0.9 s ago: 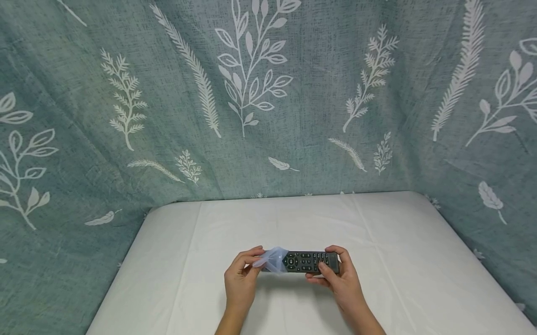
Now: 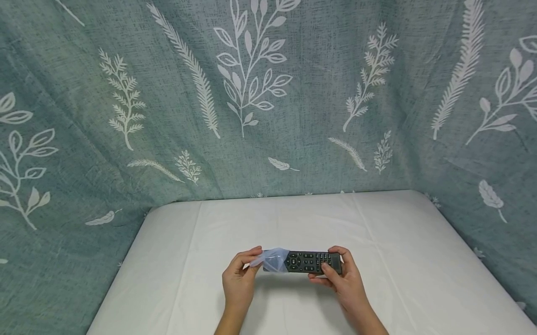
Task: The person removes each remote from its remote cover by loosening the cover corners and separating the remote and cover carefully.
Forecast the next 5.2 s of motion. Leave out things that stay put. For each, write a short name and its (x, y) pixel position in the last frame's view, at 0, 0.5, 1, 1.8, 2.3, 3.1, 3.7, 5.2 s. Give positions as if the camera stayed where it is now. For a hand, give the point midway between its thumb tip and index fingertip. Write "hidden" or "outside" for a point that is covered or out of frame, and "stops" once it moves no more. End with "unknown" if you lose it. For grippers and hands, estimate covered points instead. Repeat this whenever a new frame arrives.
black remote control: (303, 262) (303, 261) (304, 261) (305, 260) (304, 260) (306, 261) (306, 261) (323, 254)
translucent light blue remote cover: (272, 260) (272, 259) (269, 259) (269, 258) (267, 257) (265, 258) (263, 259) (251, 255)
left hand: (268, 256) (267, 255) (265, 255) (265, 254) (263, 253) (260, 254) (258, 253) (246, 253)
right hand: (328, 254) (329, 253) (329, 252) (330, 252) (330, 252) (331, 252) (332, 253) (350, 249)

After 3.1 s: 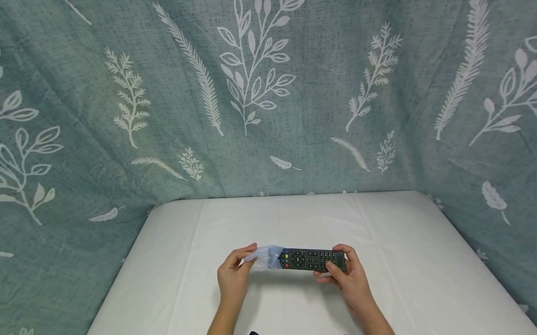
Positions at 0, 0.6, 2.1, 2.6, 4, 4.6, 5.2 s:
black remote control: (307, 260) (308, 260) (325, 253) (326, 255) (323, 255) (319, 255) (313, 258)
translucent light blue remote cover: (267, 257) (265, 257) (252, 253) (256, 258) (272, 273) (273, 268) (273, 266)
left hand: (262, 252) (260, 251) (247, 251) (253, 251) (272, 260) (271, 255) (277, 258)
right hand: (332, 252) (333, 252) (352, 249) (351, 252) (344, 259) (337, 262) (331, 271)

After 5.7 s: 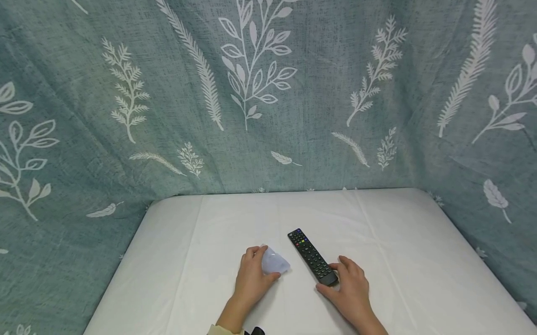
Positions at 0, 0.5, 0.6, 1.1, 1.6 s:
right hand: (328, 272) (329, 267) (330, 263) (320, 253) (318, 256)

